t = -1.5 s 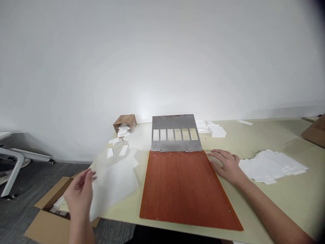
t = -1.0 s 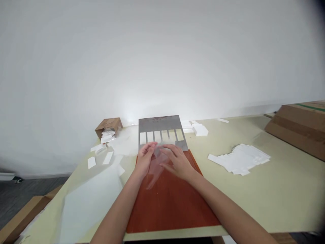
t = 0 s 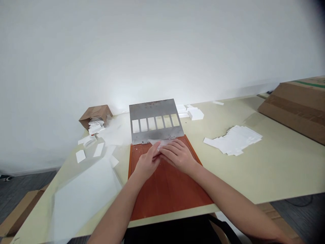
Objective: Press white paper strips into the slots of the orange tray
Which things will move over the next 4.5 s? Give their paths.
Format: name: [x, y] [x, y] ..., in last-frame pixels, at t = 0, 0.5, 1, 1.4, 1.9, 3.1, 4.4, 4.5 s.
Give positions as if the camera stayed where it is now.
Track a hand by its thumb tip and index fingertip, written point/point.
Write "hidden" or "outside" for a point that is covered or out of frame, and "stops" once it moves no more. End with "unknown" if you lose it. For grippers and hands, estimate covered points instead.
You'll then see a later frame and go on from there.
clear plastic backing sheet: [165, 146] [166, 146] [168, 146] [170, 148] [171, 149] [167, 148] stops
left hand: [160, 157]/[159, 143] [161, 157]/[159, 141] [163, 160]/[161, 142] [164, 159]/[162, 143] [164, 158]/[163, 144] [161, 160]/[164, 146] stops
right hand: [162, 154]/[159, 152] [164, 152]/[158, 150] [165, 152]/[159, 151] [166, 152]/[160, 153] [167, 150]/[162, 153] [167, 154]/[164, 156] stops

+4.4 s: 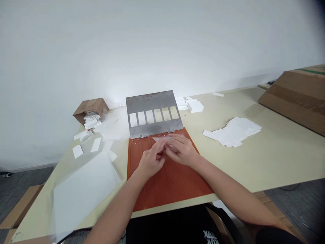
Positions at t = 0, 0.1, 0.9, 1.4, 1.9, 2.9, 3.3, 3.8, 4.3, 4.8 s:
clear plastic backing sheet: [166, 142] [166, 142] [165, 142] [165, 142] [165, 143] [171, 152] [171, 161] [168, 169] [165, 179] [164, 179]
frosted plastic strip: hidden hidden hidden hidden hidden [177, 143] [185, 149] [191, 152] stops
left hand: [161, 154]/[164, 139] [161, 154]/[164, 139] [162, 154]/[164, 140] [162, 155]/[166, 140] [165, 154]/[163, 136] [166, 160]/[163, 144] [161, 168]/[160, 151] [156, 174]/[161, 156] [151, 180]/[161, 161] [149, 176]/[159, 154]
right hand: [169, 146]/[165, 149] [168, 148]/[164, 149] [165, 149]/[166, 152] [167, 149]/[166, 153] [170, 146]/[167, 149] [179, 131]/[178, 134] [182, 132]/[183, 135] [184, 134]/[183, 136] [185, 136]/[183, 133] [184, 138]/[183, 137]

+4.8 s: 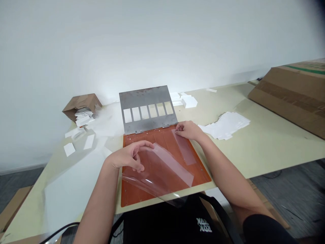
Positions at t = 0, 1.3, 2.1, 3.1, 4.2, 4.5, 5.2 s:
clear plastic backing sheet: [158, 173] [152, 142] stops
frosted plastic strip: [185, 147] [188, 156] stops
left hand: [144, 170]/[154, 149] [156, 143]/[156, 135] [154, 146]/[160, 147] [154, 147]/[160, 148] stops
right hand: [178, 133]/[177, 132] [161, 139]/[158, 136] [160, 145]/[160, 145] [159, 146]/[159, 145] [160, 146]/[158, 147] stops

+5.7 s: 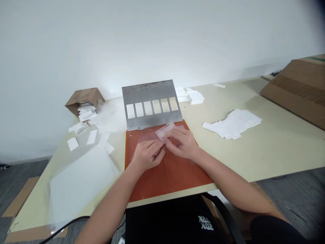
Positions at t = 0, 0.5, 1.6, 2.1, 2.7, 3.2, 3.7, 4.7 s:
clear plastic backing sheet: [155, 140] [157, 156] [166, 194] [143, 173] [109, 120] [110, 116] hidden hidden
frosted plastic strip: [166, 131] [173, 139] [173, 144] [175, 148] [178, 149] stops
left hand: [162, 147]/[164, 149] [171, 162]/[172, 166] [146, 189]/[140, 189] [105, 150]/[122, 148] [91, 123]/[93, 122] [101, 127]/[108, 125] [103, 128]/[103, 126] [96, 136]/[89, 133]
right hand: [168, 139]/[166, 141] [173, 129]/[174, 131] [177, 129]/[176, 130] [177, 128]/[176, 129] [175, 131]/[173, 133] [172, 131]/[173, 133] stops

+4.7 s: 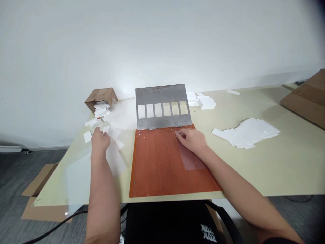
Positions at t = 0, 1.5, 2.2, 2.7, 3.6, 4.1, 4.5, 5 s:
frosted plastic sheet with clear film: [113, 150] [116, 139] [153, 138] [154, 139] [154, 141] [154, 142] [153, 146] [153, 148]
left hand: [108, 131]/[103, 128] [120, 126]/[123, 127] [167, 137]/[165, 139] [170, 144]/[171, 147] [166, 147]/[172, 149] [166, 149]/[170, 150] [165, 141]/[168, 142] [166, 144]/[171, 143]
right hand: [179, 134]/[179, 136] [179, 133]/[178, 136] [167, 144]/[166, 141] [171, 140]/[171, 142] [175, 142]/[175, 147] [171, 143]/[170, 142] [171, 142]/[169, 143] [173, 143]/[174, 146]

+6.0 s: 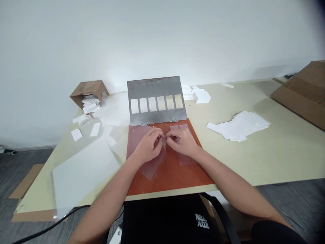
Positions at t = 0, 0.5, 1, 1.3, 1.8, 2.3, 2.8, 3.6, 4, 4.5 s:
frosted plastic sheet with clear film: [147, 148] [147, 148] [148, 149] [148, 150] [149, 152] [150, 153] [150, 152] [152, 153] stops
left hand: [159, 140]/[164, 141] [160, 140]/[164, 141] [159, 139]/[162, 141] [159, 138]/[160, 141] [157, 138]/[159, 141] [157, 138]/[159, 140] [156, 137]/[158, 139] [154, 136]/[156, 140] [153, 135]/[154, 139] [151, 134]/[153, 138]

